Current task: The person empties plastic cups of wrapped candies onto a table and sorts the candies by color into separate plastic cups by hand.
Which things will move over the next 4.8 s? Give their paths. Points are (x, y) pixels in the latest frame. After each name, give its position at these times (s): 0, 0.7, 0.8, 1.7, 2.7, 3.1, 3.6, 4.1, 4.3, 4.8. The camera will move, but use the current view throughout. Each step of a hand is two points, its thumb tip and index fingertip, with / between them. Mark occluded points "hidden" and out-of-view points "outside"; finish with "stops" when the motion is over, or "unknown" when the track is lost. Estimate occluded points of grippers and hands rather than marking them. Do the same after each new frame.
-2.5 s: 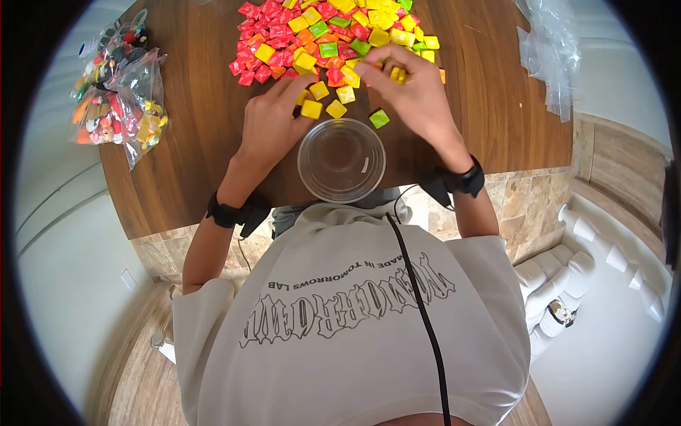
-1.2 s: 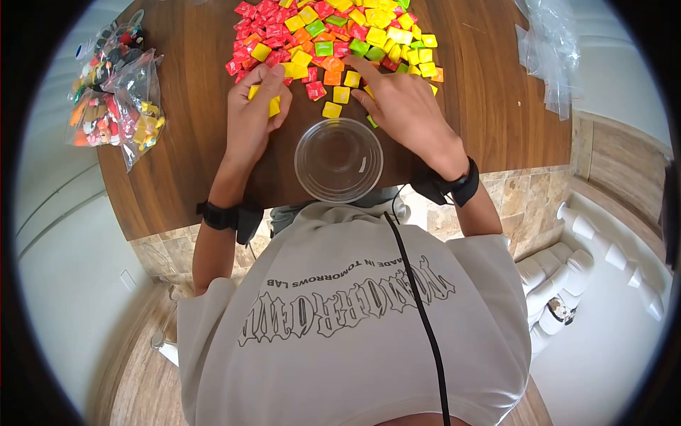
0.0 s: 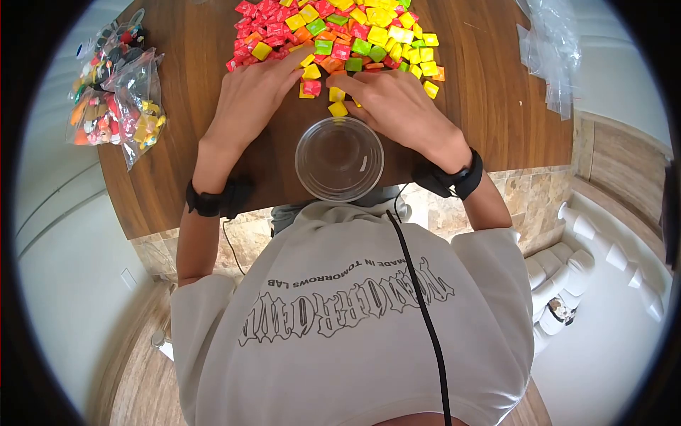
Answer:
handful of yellow candies: hidden (310, 72) (312, 73) (301, 95) (253, 122) (304, 123) (314, 138) (354, 148) (354, 148) (333, 145)
handful of yellow candies: (356, 103) (360, 103) (358, 102) (364, 86) (361, 127) (348, 146) stops
left hand: (301, 72)/(308, 47) (308, 83)/(313, 56) (307, 83)/(311, 58) (300, 106)/(298, 80) (247, 109)/(269, 90) (299, 117)/(313, 105) (335, 130)/(328, 124) (372, 155)/(360, 134) (368, 156)/(364, 131) (247, 78)/(237, 58)
right hand: (353, 102)/(342, 85) (351, 105)/(350, 92) (348, 107)/(350, 89) (361, 101)/(364, 79) (369, 131)/(344, 109) (390, 121)/(352, 125) (408, 114)/(364, 124) (433, 97)/(427, 85) (408, 93)/(420, 72) (411, 97)/(423, 91)

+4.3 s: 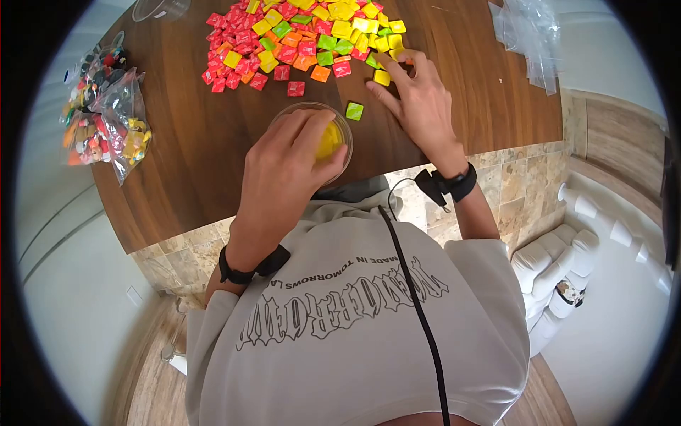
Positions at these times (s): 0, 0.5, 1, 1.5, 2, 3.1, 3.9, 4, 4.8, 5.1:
handful of yellow candies: (328, 142) (307, 142) stops
handful of yellow candies: hidden hidden (216, 54) (242, 57) (268, 61) (260, 27) (211, 44) (215, 49) (244, 66) (264, 45)
handful of yellow candies: hidden (390, 86) (435, 65) (400, 52) (414, 48) (399, 56) (399, 55) (424, 51) (415, 29) (375, 34)
left hand: (337, 146)/(329, 121) (220, 86)/(208, 68) (216, 67)/(218, 51) (253, 66)/(250, 47) (269, 70)/(263, 52) (266, 37)/(256, 22) (216, 15)/(229, 21) (215, 17)/(227, 19) (267, 37)/(268, 38) (275, 11)/(285, 5)
right hand: (377, 81)/(386, 59) (382, 85)/(393, 77) (449, 43)/(434, 51) (392, 54)/(406, 42) (395, 43)/(392, 41) (377, 38)/(371, 35) (375, 44)/(375, 35) (406, 31)/(394, 34) (390, 18)/(398, 27) (361, 37)/(378, 22)

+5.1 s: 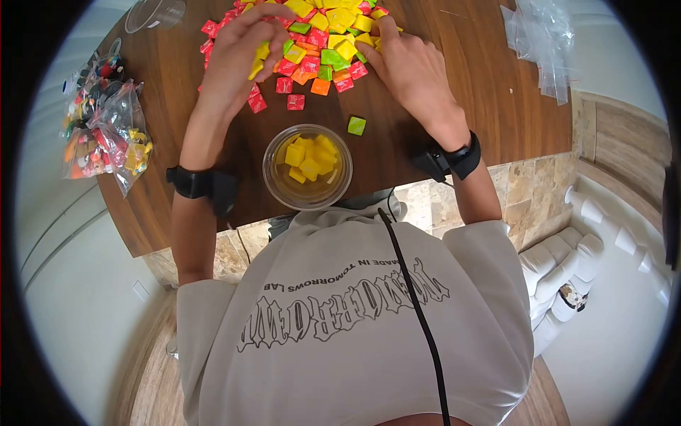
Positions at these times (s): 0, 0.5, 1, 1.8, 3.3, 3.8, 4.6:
handful of yellow candies: (259, 60) (354, 47) (352, 39) (348, 41) (249, 63) (288, 57) (306, 173)
handful of yellow candies: (379, 43) (462, 57) (428, 44) (441, 31) (449, 46) (416, 39) (390, 44)
left hand: (269, 22)/(280, 15) (351, 55)/(344, 26) (349, 46)/(347, 30) (343, 51)/(344, 30) (270, 39)/(286, 34) (285, 65)/(287, 44) (304, 166)/(313, 155)
right hand: (363, 46)/(382, 29) (458, 39)/(437, 34) (419, 29)/(409, 29) (420, 23)/(411, 23) (453, 18)/(441, 29) (406, 36)/(410, 31) (379, 47)/(388, 31)

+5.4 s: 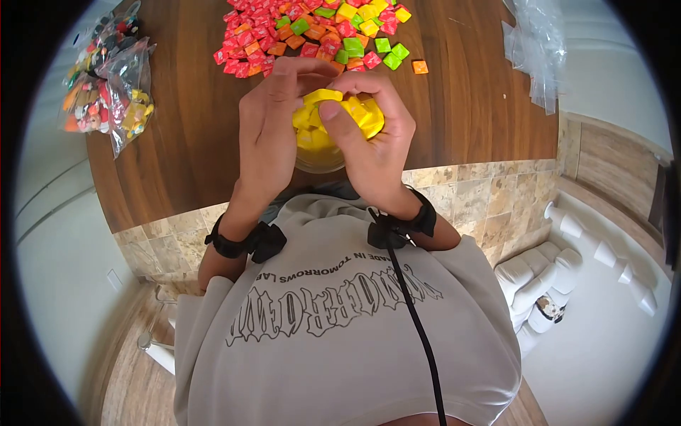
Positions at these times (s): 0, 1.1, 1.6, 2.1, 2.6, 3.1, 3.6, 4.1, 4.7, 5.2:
clear plastic cup: (320, 134) (311, 102) (267, 43) (264, 50) (268, 53) (268, 57) (290, 56) (304, 70) (328, 95) (333, 115)
green wrapped candy: hidden hidden (262, 35) (265, 52) (279, 59) (269, 61) (286, 46) (300, 28) (363, 50) (402, 69)
left hand: (287, 62)/(327, 73) (330, 123)/(311, 65) (287, 67)/(251, 10) (290, 76)/(249, 14) (292, 80)/(255, 18) (294, 81)/(266, 20) (307, 83)/(282, 18) (320, 99)/(304, 37) (339, 138)/(337, 55) (346, 148)/(338, 78)
right hand: (321, 106)/(337, 88) (316, 106)/(315, 89) (277, 34)/(272, 18) (272, 44)/(258, 35) (279, 45)/(269, 40) (276, 56)/(258, 46) (270, 29)/(271, 27) outside/(269, 18) (352, 98)/(344, 73) (357, 68)/(356, 64)

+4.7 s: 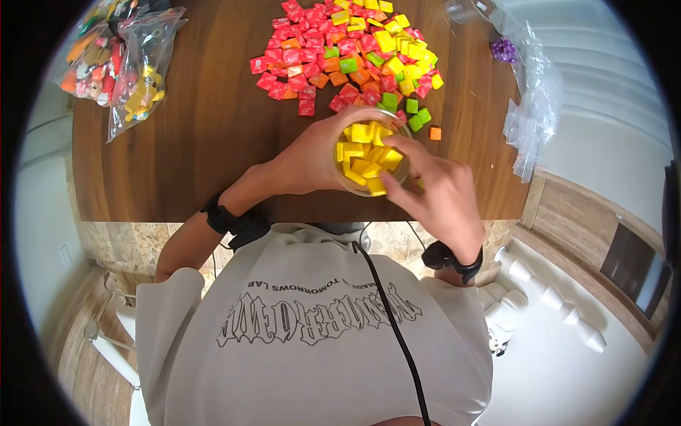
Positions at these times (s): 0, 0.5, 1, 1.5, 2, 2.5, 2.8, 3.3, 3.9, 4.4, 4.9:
clear plastic cup: (370, 153) (367, 172) (357, 141) (346, 137) (366, 176) (378, 153) stops
green wrapped candy: (422, 131) (438, 149) (518, 88) (451, 77) stops
handful of yellow candies: hidden hidden hidden hidden hidden hidden hidden (413, 37) (407, 31) (402, 26) (367, 2)
handful of yellow candies: hidden hidden hidden hidden hidden hidden (412, 86) (456, 88) (415, 72) (462, 80) (461, 92)
left hand: (369, 196)/(386, 117) (369, 203)/(378, 136) (358, 169)/(359, 109) (328, 159)/(326, 106) (338, 183)/(353, 140) (346, 165)/(360, 120) (365, 81)/(388, 59) (408, 47)/(415, 36) (383, 48)/(382, 25) (403, 36)/(401, 26) outside
right hand: (396, 168)/(396, 143) (414, 147)/(409, 138) (515, 89)/(519, 82) (472, 85)/(474, 77) (391, 173)/(394, 159) (425, 130)/(425, 115) (413, 95)/(417, 81) (463, 74)/(454, 70) (409, 80)/(430, 66) (466, 77)/(458, 68) (449, 80)/(449, 82)

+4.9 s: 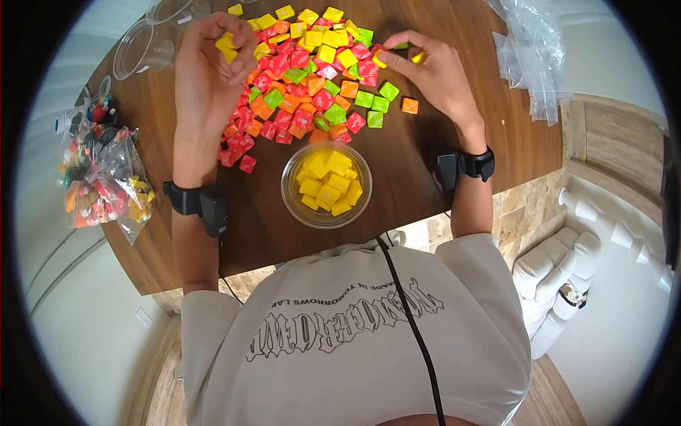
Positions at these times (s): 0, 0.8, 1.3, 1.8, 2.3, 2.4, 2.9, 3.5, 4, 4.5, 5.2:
handful of yellow candies: (227, 47) (233, 59) (208, 54) (246, 55) (239, 48) (235, 43) (198, 48) (217, 42) (214, 36) (214, 18) (228, 20)
handful of yellow candies: (410, 59) (410, 69) (378, 71) (412, 61) (377, 26) (395, 37) (367, 40) (344, 35) outside (365, 5) (348, 7)
left hand: (215, 22)/(242, 19) (252, 66)/(245, 50) (220, 23)/(235, 26) (266, 56)/(252, 45) (256, 45)/(253, 41) (245, 34)/(248, 37) (181, 23)/(203, 11) (235, 38)/(232, 28) (234, 38)/(226, 37) (219, 13)/(225, 7) (237, 19)/(231, 6)
right hand: (385, 54)/(393, 53) (417, 41)/(401, 54) (345, 69)/(352, 47) (407, 23)/(403, 44) (359, 34)/(359, 31) (375, 20)/(364, 33) (335, 21)/(338, 19) (327, 57)/(337, 39) outside/(342, 4) outside (331, 4)/(328, 4)

